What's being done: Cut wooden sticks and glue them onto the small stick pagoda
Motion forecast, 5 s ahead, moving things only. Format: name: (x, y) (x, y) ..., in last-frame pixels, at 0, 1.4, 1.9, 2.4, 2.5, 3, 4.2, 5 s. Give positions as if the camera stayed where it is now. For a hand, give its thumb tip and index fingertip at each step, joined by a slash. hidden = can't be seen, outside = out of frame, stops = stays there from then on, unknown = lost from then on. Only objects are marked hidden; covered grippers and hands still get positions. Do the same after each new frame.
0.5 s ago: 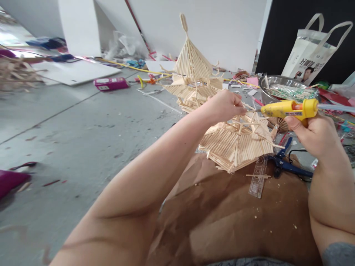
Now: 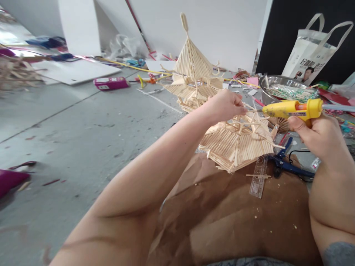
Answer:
yellow hot glue gun: (297, 110) (292, 110) (300, 107) (318, 97) (338, 82) (332, 85) (324, 89) (323, 89)
left hand: (245, 111)/(238, 117) (246, 112)/(241, 115) (246, 111)/(238, 117) (246, 112)/(244, 112) (246, 112)/(244, 112) (245, 113)/(240, 116) (245, 112)/(242, 113) (245, 112)/(243, 113)
right hand: (289, 118)/(293, 128) (285, 118)/(288, 125) (293, 115)/(294, 127) (331, 100)/(318, 107) outside/(335, 97) (343, 90)/(330, 94) (333, 93)/(319, 104) (332, 95)/(318, 105)

